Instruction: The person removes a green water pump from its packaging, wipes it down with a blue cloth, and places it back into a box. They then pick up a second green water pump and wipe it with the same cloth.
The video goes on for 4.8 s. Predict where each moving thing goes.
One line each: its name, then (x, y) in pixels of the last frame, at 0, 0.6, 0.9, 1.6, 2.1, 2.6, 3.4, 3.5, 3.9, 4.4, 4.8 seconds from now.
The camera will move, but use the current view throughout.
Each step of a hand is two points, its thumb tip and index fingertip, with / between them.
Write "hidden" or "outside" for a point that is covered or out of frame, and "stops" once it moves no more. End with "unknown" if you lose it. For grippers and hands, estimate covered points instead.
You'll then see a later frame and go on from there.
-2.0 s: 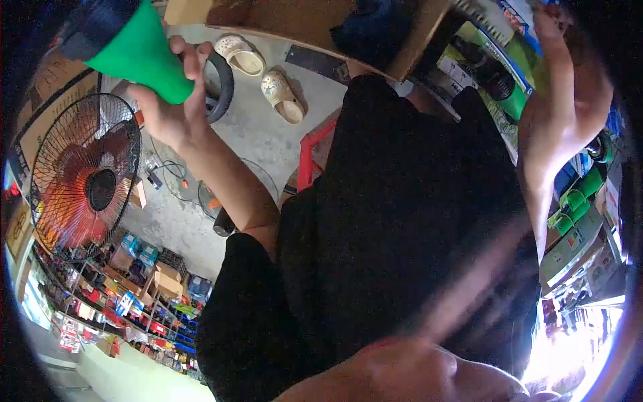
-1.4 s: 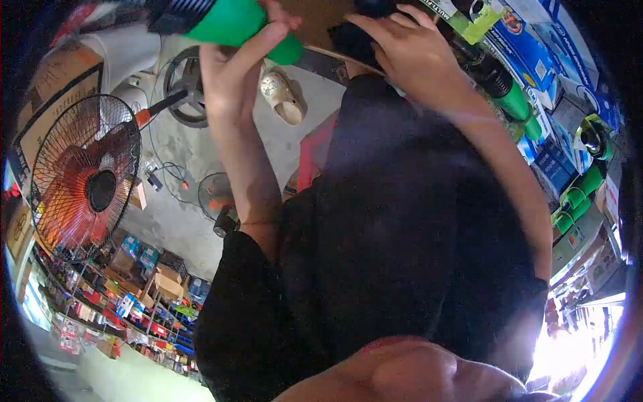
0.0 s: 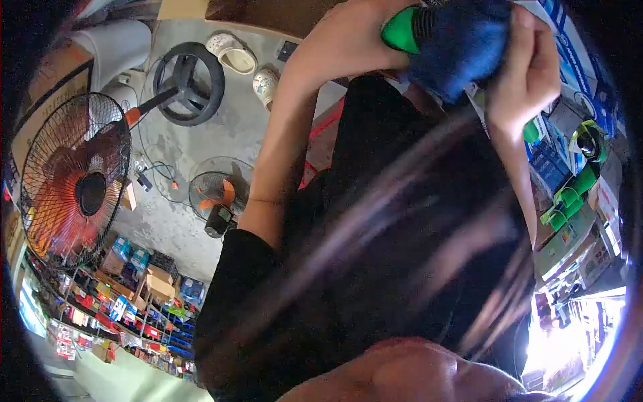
green and black sprinkler pump: (414, 29) (386, 16) hidden hidden hidden hidden hidden hidden hidden hidden (469, 28)
blue cloth: (462, 45) (428, 17) (433, 27) (390, 21) (398, 27) (422, 25) (411, 31) (395, 32) (407, 41) (421, 39) (506, 67)
left hand: (418, 57)/(421, 8) (418, 39)/outside (418, 54)/outside (401, 35)/outside (388, 21)/outside (400, 17)/outside outside outside (386, 34)/outside (413, 41)/outside (433, 75)/(435, 9)
right hand: (533, 26)/(533, 11) (487, 10)/outside (458, 39)/outside (411, 67)/(431, 7) (433, 23)/outside (483, 13)/outside (467, 25)/(469, 26) (443, 29)/(446, 26) (395, 45)/outside (421, 7)/outside (567, 34)/(541, 7)

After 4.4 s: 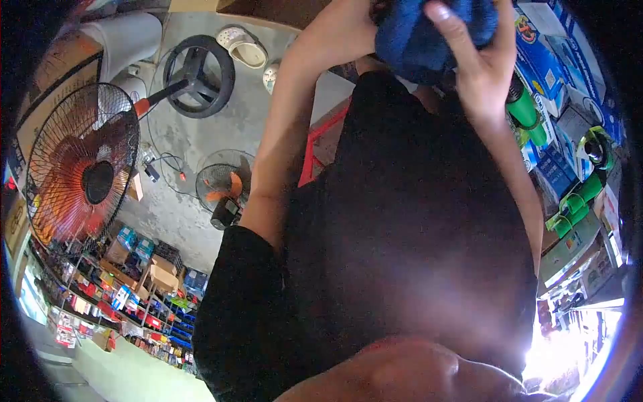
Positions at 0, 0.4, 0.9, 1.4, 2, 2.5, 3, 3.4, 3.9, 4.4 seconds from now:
green and black sprinkler pump: hidden (478, 27) (475, 81) (401, 44) (495, 11) (385, 25) (385, 22) (357, 24) stops
blue cloth: (430, 36) (515, 67) (505, 125) (448, 87) (488, 61) (432, 36) (439, 38) (437, 55) (382, 56) (427, 55)
left hand: (423, 38)/outside (442, 73)/(445, 8) (446, 119)/(464, 72) (343, 31)/(426, 70) outside (360, 2)/outside outside outside outside outside

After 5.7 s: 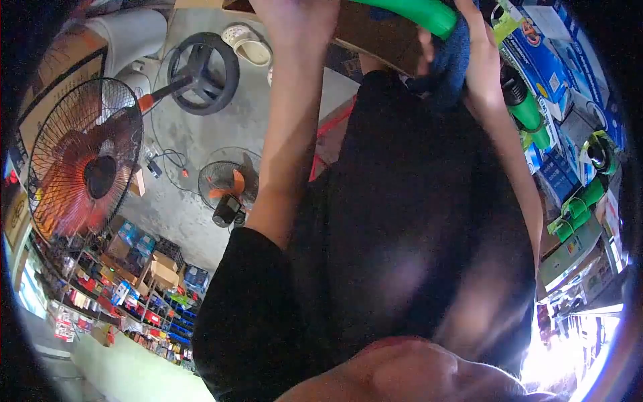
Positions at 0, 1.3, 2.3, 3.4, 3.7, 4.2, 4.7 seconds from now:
green and black sprinkler pump: (402, 8) hidden hidden (350, 14) (345, 16) stops
blue cloth: (448, 65) (360, 13) (400, 13) hidden hidden hidden hidden
left hand: outside (404, 9)/outside outside (572, 172)/(563, 77) (562, 265)/(610, 171) (586, 248)/(609, 150) (598, 194)/(591, 108)
right hand: outside/(421, 7) outside outside (351, 19)/outside (350, 20)/outside stops

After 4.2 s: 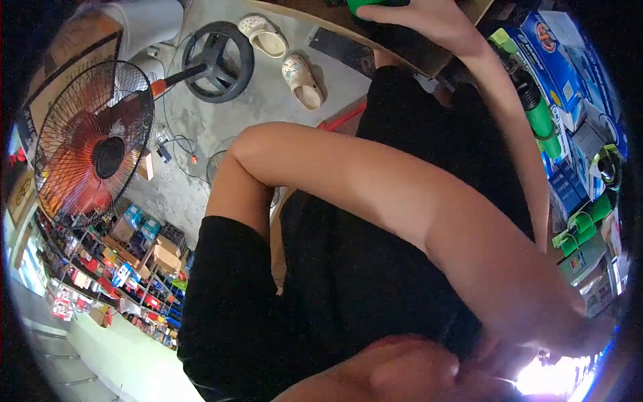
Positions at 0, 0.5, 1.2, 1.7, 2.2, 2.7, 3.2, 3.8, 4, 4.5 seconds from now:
green and black sprinkler pump: (362, 5) (359, 7) hidden hidden (370, 13) (382, 13) hidden hidden hidden hidden
blue cloth: hidden hidden hidden hidden (407, 16) (412, 29) (397, 25) (385, 23) (385, 23) (391, 21)
right hand: (359, 10)/outside (362, 11)/outside (362, 4)/outside outside (364, 1)/outside outside outside (388, 17)/(405, 13) (387, 10)/outside (380, 0)/outside

